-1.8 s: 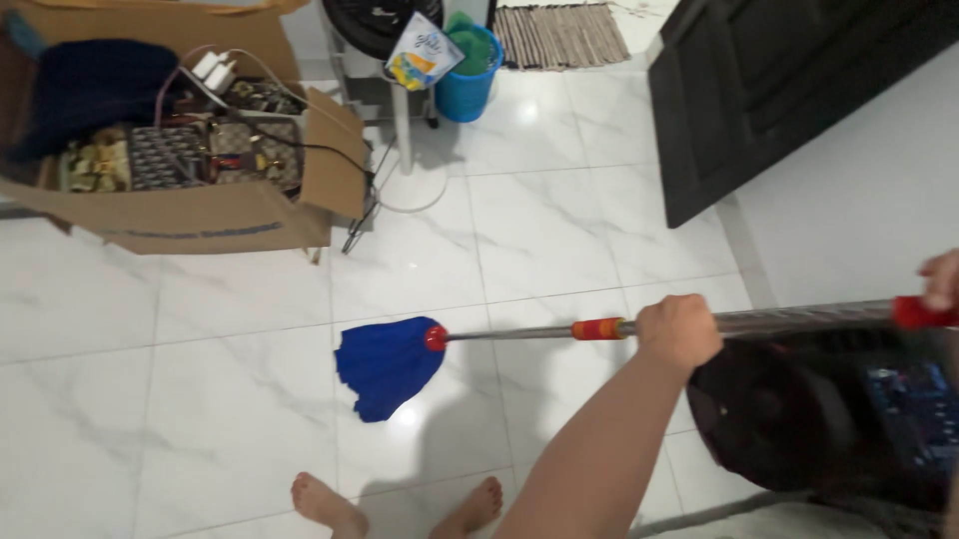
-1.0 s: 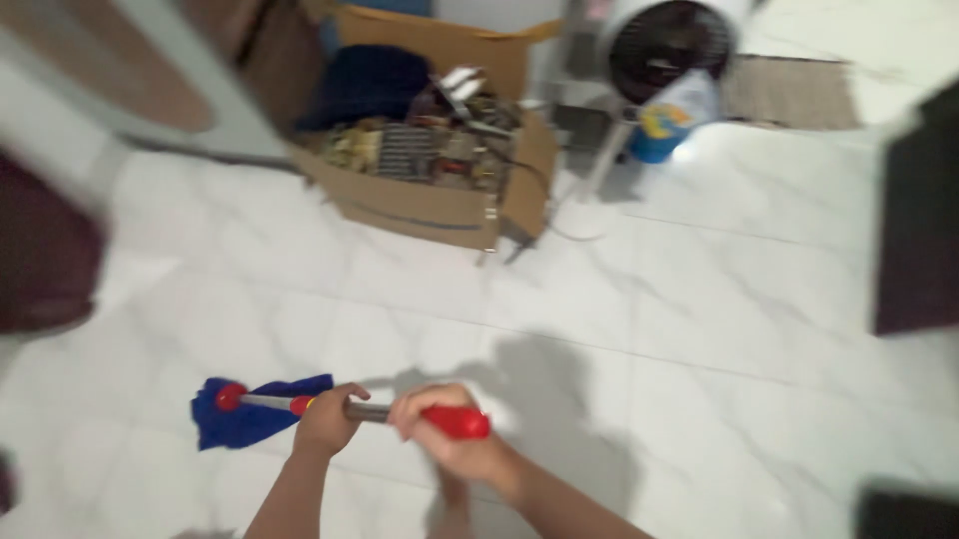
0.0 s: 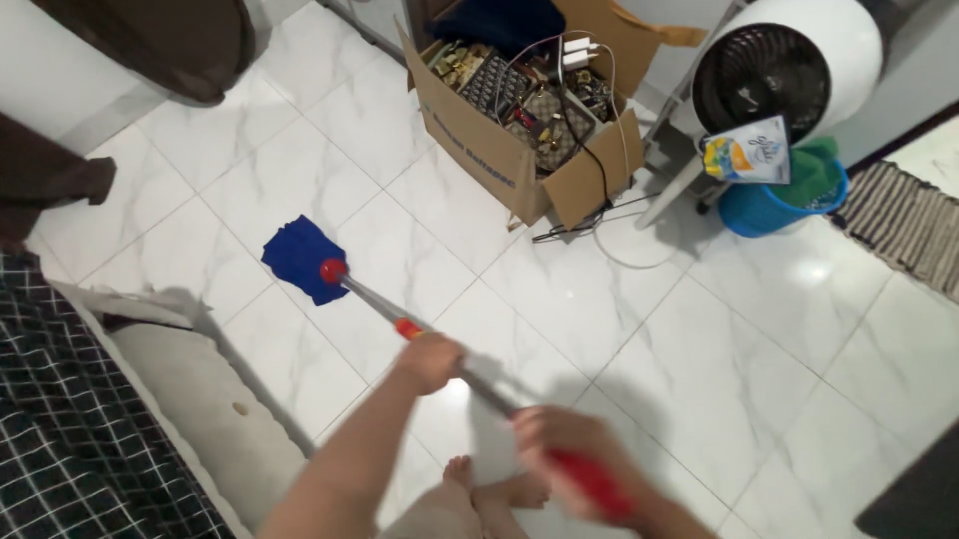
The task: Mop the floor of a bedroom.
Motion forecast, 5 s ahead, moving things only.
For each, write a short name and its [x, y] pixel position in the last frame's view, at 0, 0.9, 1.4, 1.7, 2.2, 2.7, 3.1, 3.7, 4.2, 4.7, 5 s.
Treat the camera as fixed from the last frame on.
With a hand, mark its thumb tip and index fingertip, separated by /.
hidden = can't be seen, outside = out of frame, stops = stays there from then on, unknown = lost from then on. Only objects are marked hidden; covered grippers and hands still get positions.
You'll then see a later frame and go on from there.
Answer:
blue mop with metal pole and red grip: [408, 329] [505, 356] [465, 393] [371, 333] [463, 382] [370, 465] [282, 305] [394, 443] outside [331, 428] [255, 275]
left hand: [449, 371]/[451, 370] [558, 363]/[541, 366] [530, 411]/[519, 422] [425, 347]/[415, 337] [474, 301]/[471, 315] [364, 356]/[373, 365] [297, 238]/[318, 253] [375, 374]/[387, 387] outside [325, 370]/[342, 371] [272, 244]/[278, 248]
right hand: [532, 454]/[532, 457] [642, 438]/[643, 444] [603, 506]/[611, 511] [461, 377]/[462, 384] [512, 242]/[548, 271] [219, 231]/[260, 240] [196, 22]/[240, 48] [229, 245]/[254, 228] outside [100, 221]/[143, 211] [30, 7]/[88, 26]

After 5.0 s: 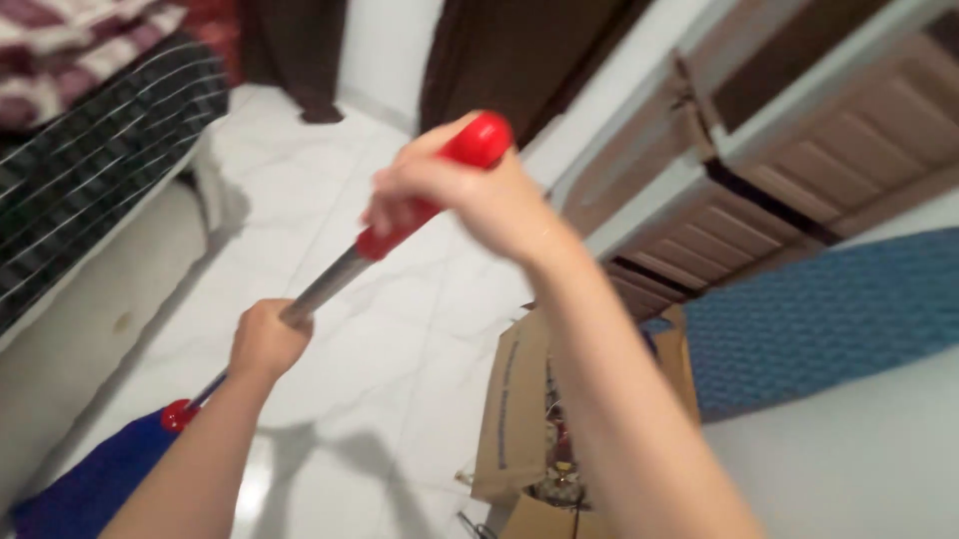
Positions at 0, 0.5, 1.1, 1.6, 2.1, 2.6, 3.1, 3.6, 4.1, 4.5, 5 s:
blue mop with metal pole and red grip: [243, 364] [196, 329] outside hidden outside outside outside outside [443, 516] outside outside
left hand: [304, 319]/[303, 323] [273, 300]/[276, 304] outside unknown
right hand: [379, 176]/[391, 212] [259, 190]/[257, 226] unknown

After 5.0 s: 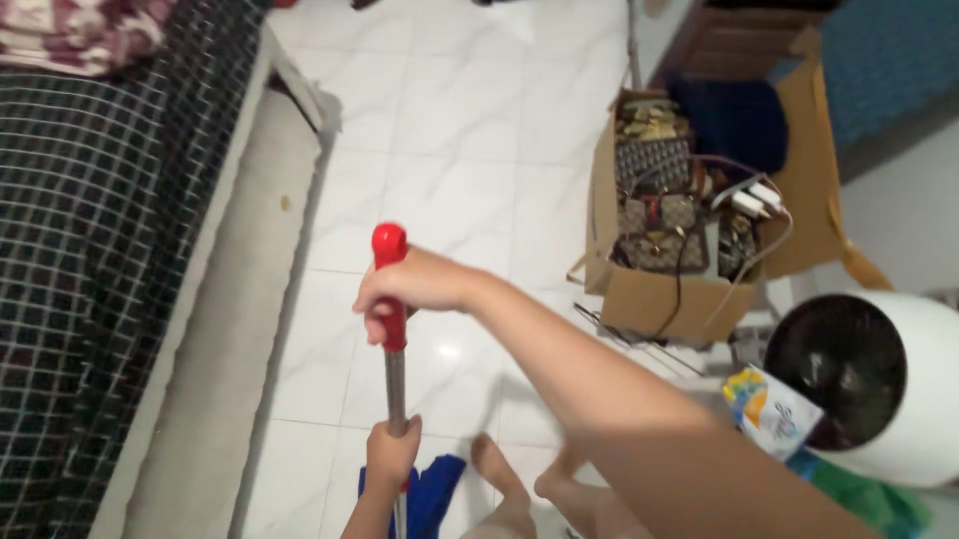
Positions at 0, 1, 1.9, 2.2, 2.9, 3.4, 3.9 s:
blue mop with metal pole and red grip: [399, 479] [639, 206] [609, 293] [625, 393] [598, 505] [570, 385] outside
left hand: [418, 414]/[413, 438] [585, 207]/[613, 217] [625, 321]/[625, 310] [632, 407]/[619, 392] outside [566, 411]/[560, 394] outside/[558, 519]
right hand: [357, 299]/[391, 305] [674, 208]/[688, 217] [707, 365]/[697, 387] outside outside outside outside

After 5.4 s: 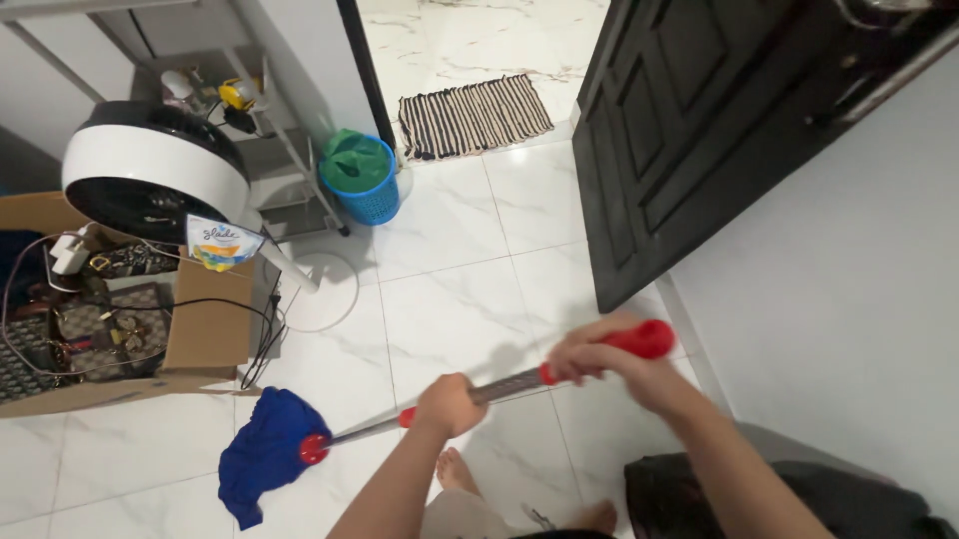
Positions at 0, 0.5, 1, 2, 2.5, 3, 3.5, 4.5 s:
blue mop with metal pole and red grip: [412, 418] [660, 379] [699, 361] [402, 448] [618, 406] [894, 411] [911, 453] outside
left hand: [483, 403]/[472, 405] [744, 392]/[729, 389] [777, 357]/[762, 354] [444, 419]/[436, 418] [657, 384]/[641, 400] [832, 413]/[819, 409] [864, 457]/[848, 448] [686, 530]/[696, 518]
right hand: [571, 355]/[572, 378] outside outside [542, 428]/[569, 422] [887, 378]/[921, 383] outside outside outside

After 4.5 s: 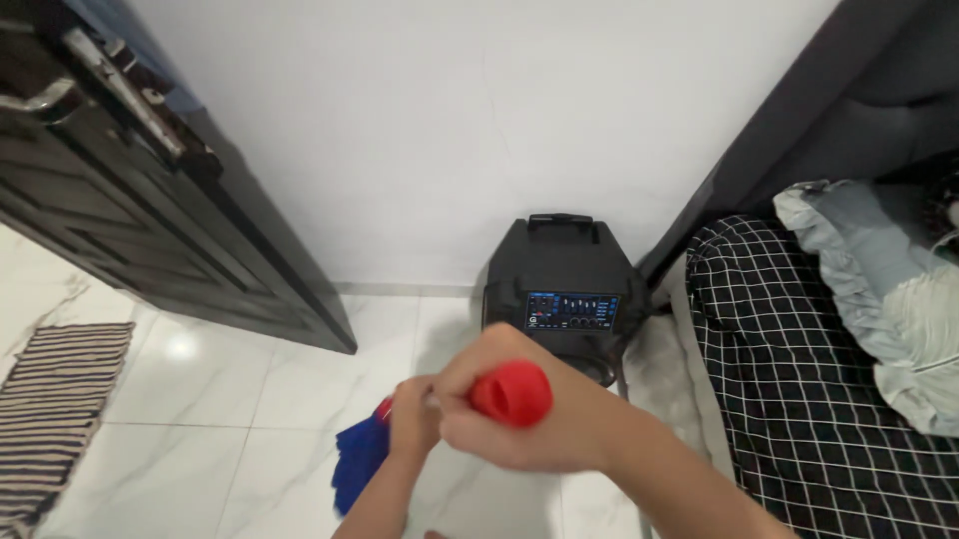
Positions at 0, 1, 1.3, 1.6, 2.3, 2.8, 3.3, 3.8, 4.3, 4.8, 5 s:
blue mop with metal pole and red grip: [420, 400] [415, 421] [364, 384] [360, 423] outside [415, 446] outside outside outside outside [724, 475]
left hand: [450, 400]/[446, 387] [463, 460]/[442, 459] [409, 428]/[387, 420] [400, 481]/[384, 456] outside [427, 493]/[432, 477] outside outside outside outside [693, 441]/[700, 440]
right hand: [456, 436]/[495, 433] outside outside outside outside outside outside unknown

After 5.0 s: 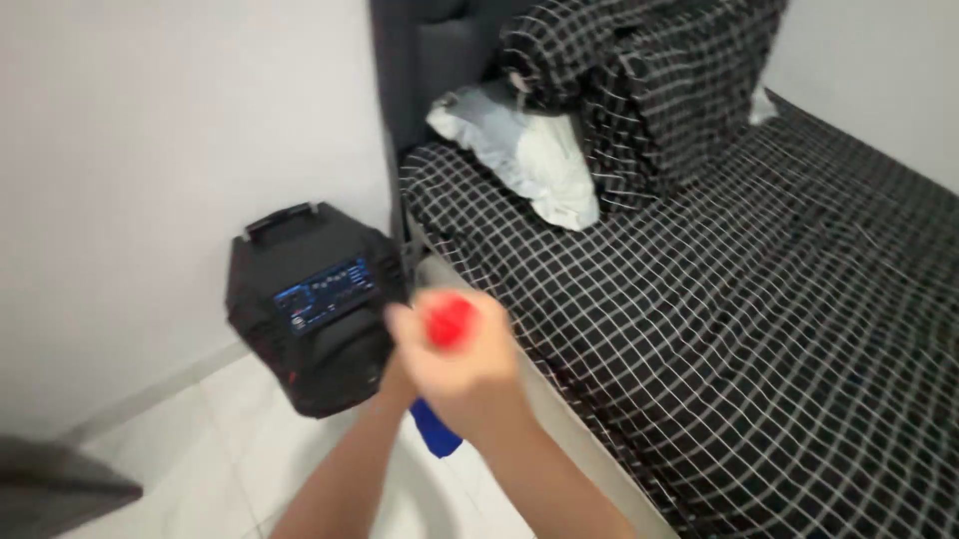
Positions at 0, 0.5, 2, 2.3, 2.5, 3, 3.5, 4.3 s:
blue mop with metal pole and red grip: [435, 337] [488, 296] [535, 362] [504, 342] [488, 306] [508, 306] [509, 339] [578, 370]
left hand: [437, 332]/[446, 329] [497, 323]/[497, 305] [552, 361]/[556, 375] [519, 363]/[512, 366] [489, 328]/[491, 335] [537, 333]/[518, 345] [539, 368]/[528, 383] [626, 361]/[604, 390]
right hand: [400, 315]/[418, 336] [497, 273]/[511, 300] unknown

